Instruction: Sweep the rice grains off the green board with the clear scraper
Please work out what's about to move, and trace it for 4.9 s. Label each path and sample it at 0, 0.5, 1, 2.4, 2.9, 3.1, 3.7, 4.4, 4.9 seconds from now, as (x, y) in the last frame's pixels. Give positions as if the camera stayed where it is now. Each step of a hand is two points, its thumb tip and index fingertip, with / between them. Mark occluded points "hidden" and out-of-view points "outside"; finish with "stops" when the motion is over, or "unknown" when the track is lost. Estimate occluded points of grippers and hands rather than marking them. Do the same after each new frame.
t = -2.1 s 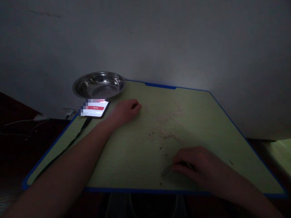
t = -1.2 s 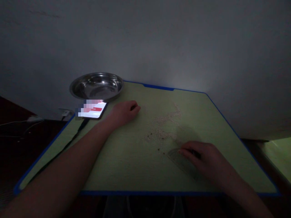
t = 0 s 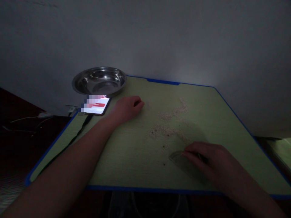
clear plastic scraper: (185, 163) (180, 164) (174, 175) (182, 145) (178, 151) (177, 159) (179, 148) (182, 146) (179, 155)
right hand: (185, 154)/(185, 160) (178, 157)/(178, 162) (170, 167)/(173, 172) (180, 136)/(180, 141) (174, 144)/(177, 150) (172, 148)/(175, 155) (174, 141)/(175, 147) (178, 138)/(180, 144) (175, 144)/(177, 151)

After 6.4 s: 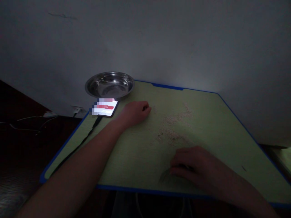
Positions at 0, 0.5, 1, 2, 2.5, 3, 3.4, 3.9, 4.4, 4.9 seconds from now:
clear plastic scraper: (176, 179) (186, 147) (184, 151) (186, 164) (180, 171) (173, 183) (162, 172) (196, 135) (193, 130) (173, 129)
right hand: (168, 170)/(173, 175) (184, 139)/(185, 145) (181, 140)/(183, 146) (179, 154)/(180, 161) (175, 159)/(175, 165) (166, 175)/(172, 181) (164, 159)/(167, 165) (197, 126)/(198, 131) (194, 122)/(194, 127) (170, 120)/(174, 124)

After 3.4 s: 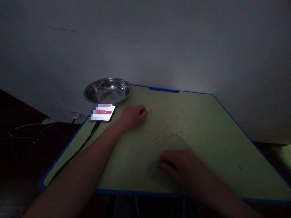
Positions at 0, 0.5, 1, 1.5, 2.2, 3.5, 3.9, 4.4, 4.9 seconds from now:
clear plastic scraper: (160, 175) (193, 136) (189, 132) (170, 131) (174, 142) (176, 154) (175, 164) (179, 160) (181, 160)
right hand: (161, 162)/(165, 167) (193, 128)/(195, 132) (190, 124)/(191, 128) (167, 123)/(171, 126) (169, 137)/(174, 141) (171, 145)/(176, 150) (174, 156)/(178, 163) (175, 150)/(178, 156) (177, 151)/(178, 157)

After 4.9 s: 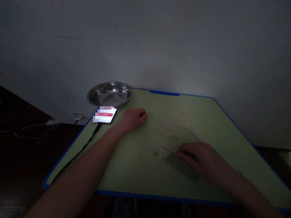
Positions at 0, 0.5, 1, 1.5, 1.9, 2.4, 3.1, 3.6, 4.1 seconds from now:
clear plastic scraper: (180, 163) (177, 155) (179, 151) (180, 161) (183, 166) (177, 174) (171, 180) (169, 177) (169, 155)
right hand: (175, 154)/(177, 160) (173, 147)/(176, 152) (175, 143)/(178, 148) (176, 154)/(179, 160) (177, 154)/(179, 161) (171, 161)/(173, 167) (167, 171)/(171, 178) (166, 164)/(169, 172) (167, 146)/(170, 150)

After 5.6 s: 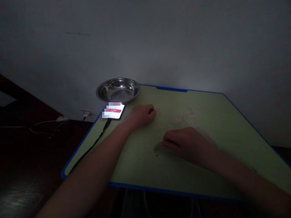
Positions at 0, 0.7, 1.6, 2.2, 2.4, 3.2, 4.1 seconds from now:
clear plastic scraper: (166, 150) (154, 170) (141, 164) (179, 117) (154, 104) (163, 95) (144, 122)
left hand: (155, 112)/(152, 114) (155, 111)/(152, 115) (150, 102)/(147, 109) (148, 101)/(145, 107) (146, 99)/(144, 105) (148, 103)/(145, 110) (143, 97)/(143, 103)
right hand: (164, 142)/(168, 146) (148, 166)/(155, 160) (142, 156)/(147, 156) (177, 103)/(181, 111) (155, 96)/(158, 99) (162, 92)/(164, 90) (144, 110)/(147, 112)

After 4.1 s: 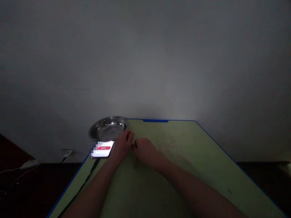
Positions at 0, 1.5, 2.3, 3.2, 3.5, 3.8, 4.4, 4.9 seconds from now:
clear plastic scraper: (135, 157) (163, 132) (163, 128) (169, 164) (164, 178) (177, 162) (161, 154) (189, 142)
rice grains: (170, 151) (176, 150) (175, 155) (179, 161) (180, 157) (178, 161) (174, 154) (182, 154)
left hand: (133, 134)/(133, 138) (136, 137)/(134, 144) (137, 138)/(137, 145) (140, 140)/(139, 146) (140, 140)/(139, 147) (141, 141)/(139, 147) (139, 139)/(138, 145) (138, 139)/(137, 145)
right hand: (134, 145)/(137, 146) (164, 136)/(163, 132) (166, 131)/(162, 129) (173, 162)/(166, 160) (167, 176)/(162, 172) (180, 157)/(176, 157) (162, 147)/(161, 147) (191, 143)/(185, 141)

